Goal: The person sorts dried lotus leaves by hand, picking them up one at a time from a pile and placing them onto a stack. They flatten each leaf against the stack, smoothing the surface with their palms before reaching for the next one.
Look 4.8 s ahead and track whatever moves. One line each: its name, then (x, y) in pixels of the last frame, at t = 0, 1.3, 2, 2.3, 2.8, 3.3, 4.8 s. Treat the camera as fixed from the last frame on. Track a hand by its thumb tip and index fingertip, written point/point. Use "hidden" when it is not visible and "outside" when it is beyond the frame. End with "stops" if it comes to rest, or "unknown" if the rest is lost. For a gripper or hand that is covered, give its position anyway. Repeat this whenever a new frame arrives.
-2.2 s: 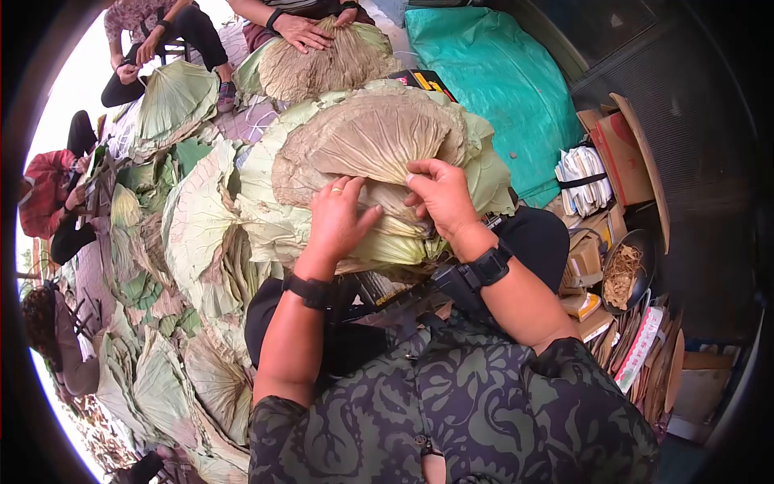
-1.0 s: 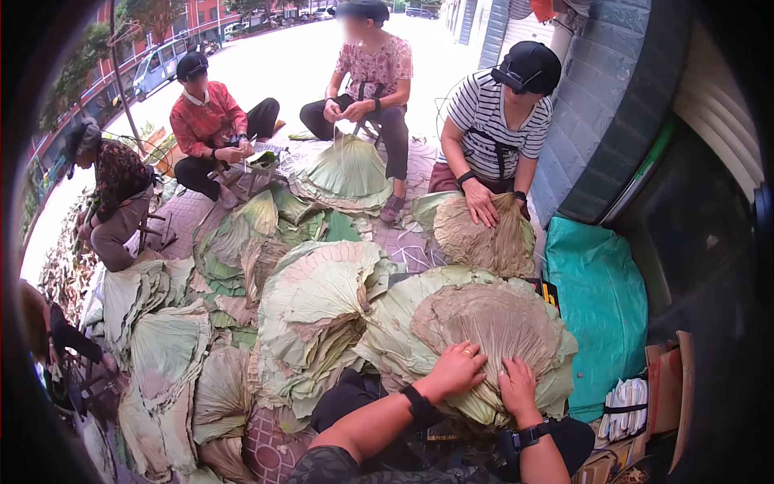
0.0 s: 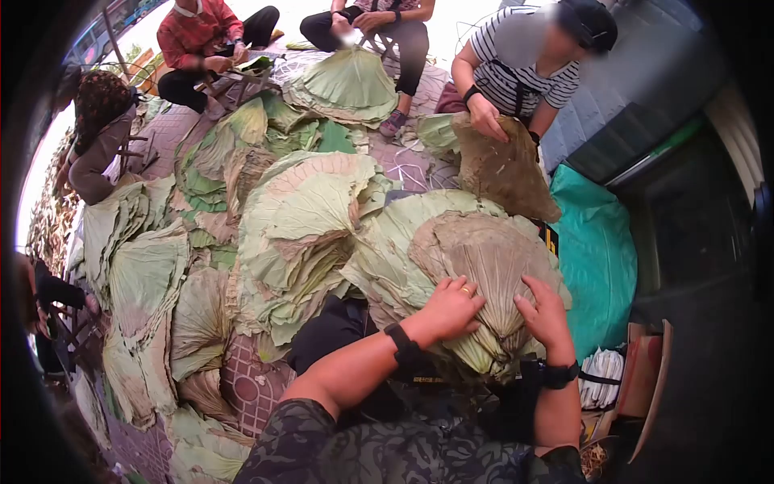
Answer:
brown speckled dried lotus leaf: (504, 172) (597, 187) (511, 282) (506, 286) (495, 272) stops
torn pale green lotus leaf: (438, 136) (438, 136) (438, 136) (438, 136) (438, 136) (438, 136) (543, 180)
left hand: (473, 327)/(482, 299) (480, 313)/(483, 292) (481, 287)/(483, 266) (474, 292)/(478, 266) (457, 273)/(454, 251) (477, 290)/(473, 255) (474, 320)/(480, 292)
right hand: (518, 299)/(526, 279) (636, 245)/(631, 236) (527, 345)/(521, 349) (538, 345)/(533, 348) (479, 347)/(493, 318) (481, 348)/(492, 318) (571, 158)/(578, 149)

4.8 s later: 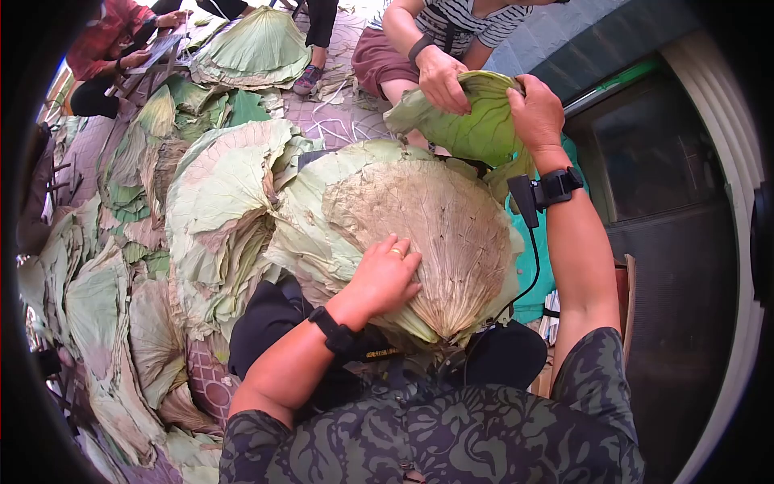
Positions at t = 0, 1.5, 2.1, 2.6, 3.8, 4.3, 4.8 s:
torn pale green lotus leaf: (474, 119) (452, 239) (485, 252) (484, 261) (487, 263) (528, 279) (519, 272)
left hand: (414, 286)/(416, 254) (356, 247)/(343, 225) (463, 311)/(469, 281) (456, 305)/(466, 284) (491, 268)/(493, 252) (512, 282)/(519, 283) (507, 272)/(513, 270)
right hand: (509, 91)/(517, 80) (476, 297)/(467, 299) (492, 289)/(485, 284) (534, 280)/(531, 274) (577, 280)/(573, 275) (570, 266)/(556, 267) (532, 282)/(538, 266)

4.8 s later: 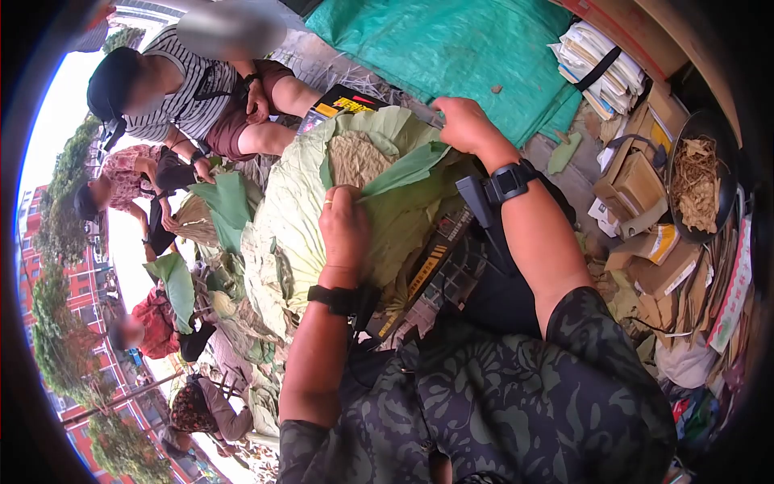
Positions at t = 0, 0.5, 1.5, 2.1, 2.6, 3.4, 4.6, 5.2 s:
torn pale green lotus leaf: (357, 194) (357, 196) (357, 196) (334, 235) (314, 242) (398, 190) stops
green lotus leaf with pinkish edge: hidden hidden hidden hidden (224, 187) (224, 187) (310, 207) (219, 243)
left hand: (357, 201)/(357, 194) (393, 142)/(392, 135) (326, 192)/(310, 181) (366, 269)/(348, 247) (322, 289)/(300, 280) (279, 299)/(287, 290) (274, 245)/(267, 249) (176, 268)/(168, 263)
right hand: (444, 133)/(436, 107) (399, 140)/(375, 109) (474, 79)/(502, 41) (418, 189)/(406, 162) (420, 197)/(390, 184) (329, 282)/(307, 257) (343, 308)/(328, 290) (339, 305)/(322, 288)

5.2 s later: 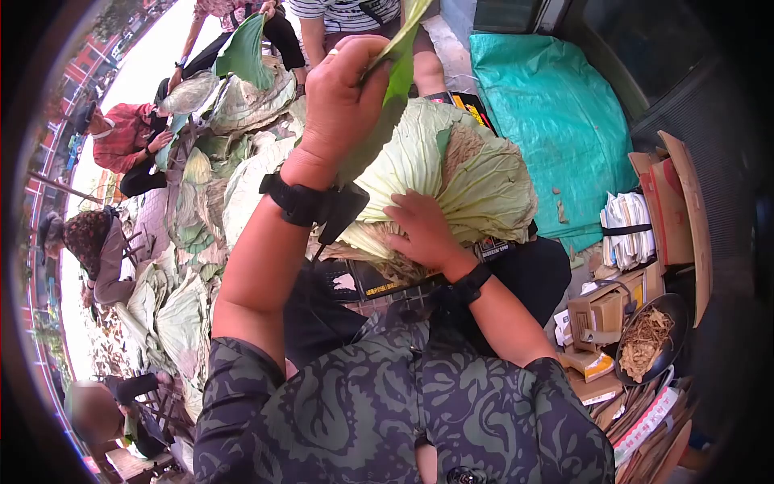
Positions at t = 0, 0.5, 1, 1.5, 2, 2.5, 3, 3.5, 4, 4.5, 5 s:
green lotus leaf with pinkish edge: (385, 97) (405, 162) (396, 164) (400, 164) (395, 170) stops
fresh green lotus leaf: (346, 71) (346, 71) (346, 71) (346, 71) (346, 71) (346, 71) (346, 71) (346, 71) (346, 71) (346, 71) (389, 91)
left hand: (376, 66)/(381, 55) (349, 195)/(361, 189) (340, 208)/(353, 199) (396, 229)/(391, 198) (399, 233)/(390, 201) (359, 197)/(352, 185) (359, 193)/(358, 181) (359, 208)/(357, 195) (357, 209)/(355, 199) (359, 210)/(355, 197) (357, 208)/(357, 189)
right hand: (392, 235)/(392, 210) (477, 211)/(465, 211) (403, 224)/(412, 194) (439, 228)/(445, 211) (420, 212)/(426, 189) (408, 223)/(410, 201) (409, 224)/(410, 201) (397, 183)/(402, 164) (373, 173)/(373, 148) (398, 141)/(402, 90) (382, 100)/(382, 81)

